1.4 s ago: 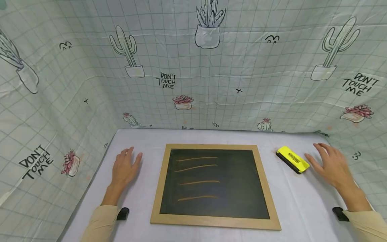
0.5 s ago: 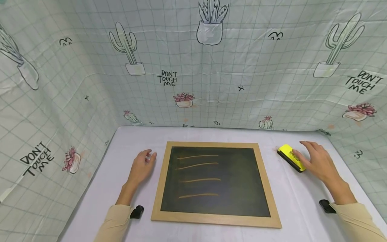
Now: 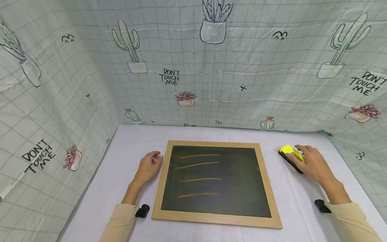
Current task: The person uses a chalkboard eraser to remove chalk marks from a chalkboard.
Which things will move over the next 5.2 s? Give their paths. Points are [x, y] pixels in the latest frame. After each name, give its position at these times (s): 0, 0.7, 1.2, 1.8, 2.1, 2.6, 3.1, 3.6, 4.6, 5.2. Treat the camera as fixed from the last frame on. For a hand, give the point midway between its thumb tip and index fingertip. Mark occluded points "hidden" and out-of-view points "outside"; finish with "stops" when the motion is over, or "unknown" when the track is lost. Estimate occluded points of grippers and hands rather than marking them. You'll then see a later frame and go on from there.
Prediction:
yellow chalkboard eraser: [293, 158] [292, 157] [292, 156] [285, 152] [279, 151] [267, 148] [255, 146] [243, 148] [230, 153] [228, 153]
right hand: [291, 151] [291, 156] [290, 154] [282, 151] [276, 150] [264, 147] [252, 147] [241, 148] [228, 153] [225, 153]

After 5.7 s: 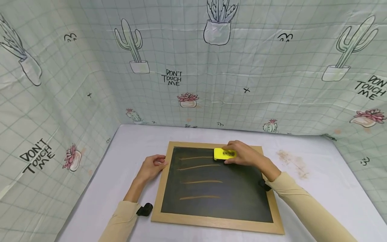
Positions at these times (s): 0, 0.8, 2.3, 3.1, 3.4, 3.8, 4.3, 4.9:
yellow chalkboard eraser: [227, 155] [215, 154] [186, 157] [188, 157] [193, 156] [200, 155] [208, 155] [218, 155]
right hand: [224, 155] [213, 155] [186, 158] [187, 158] [192, 157] [199, 156] [207, 156] [217, 156]

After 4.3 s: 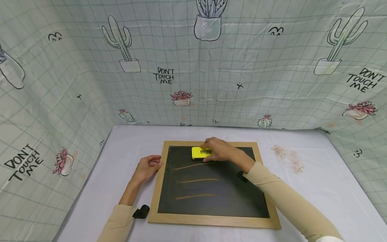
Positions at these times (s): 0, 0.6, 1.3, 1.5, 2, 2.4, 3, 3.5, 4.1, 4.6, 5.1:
yellow chalkboard eraser: [204, 153] [213, 152] [222, 154] [225, 154] [229, 154] [234, 159] [233, 162] [229, 162] [222, 160] [216, 161] [209, 162]
right hand: [203, 154] [212, 154] [221, 154] [223, 154] [227, 154] [231, 160] [230, 163] [226, 162] [220, 161] [213, 162] [207, 162]

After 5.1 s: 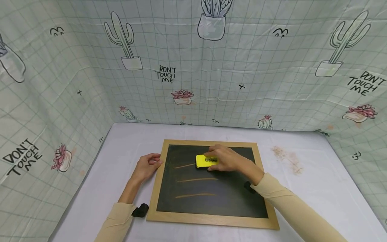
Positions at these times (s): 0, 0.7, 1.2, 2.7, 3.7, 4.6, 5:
yellow chalkboard eraser: [209, 161] [199, 162] [191, 164] [186, 165] [204, 165] [220, 164] [228, 164]
right hand: [207, 162] [197, 163] [190, 165] [186, 167] [203, 166] [218, 165] [225, 165]

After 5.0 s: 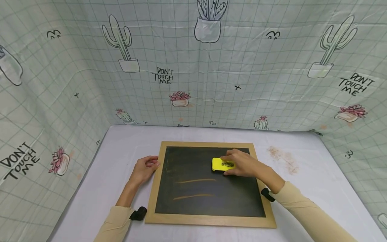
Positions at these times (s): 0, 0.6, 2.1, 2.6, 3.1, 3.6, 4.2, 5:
yellow chalkboard eraser: [226, 165] [230, 166] [228, 180] [223, 179] [216, 178] [208, 178] [197, 178] [181, 181]
right hand: [223, 165] [227, 166] [226, 180] [221, 180] [214, 180] [206, 179] [195, 179] [180, 182]

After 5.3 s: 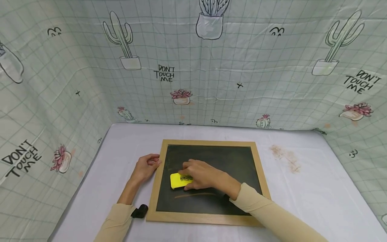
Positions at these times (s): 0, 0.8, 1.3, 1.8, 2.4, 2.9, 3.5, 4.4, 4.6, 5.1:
yellow chalkboard eraser: [184, 179] [198, 178] [208, 178] [218, 177] [227, 178] [231, 178] [235, 185] [233, 194] [232, 194] [226, 193]
right hand: [183, 181] [198, 179] [207, 179] [216, 178] [225, 179] [228, 179] [232, 186] [229, 195] [228, 194] [221, 193]

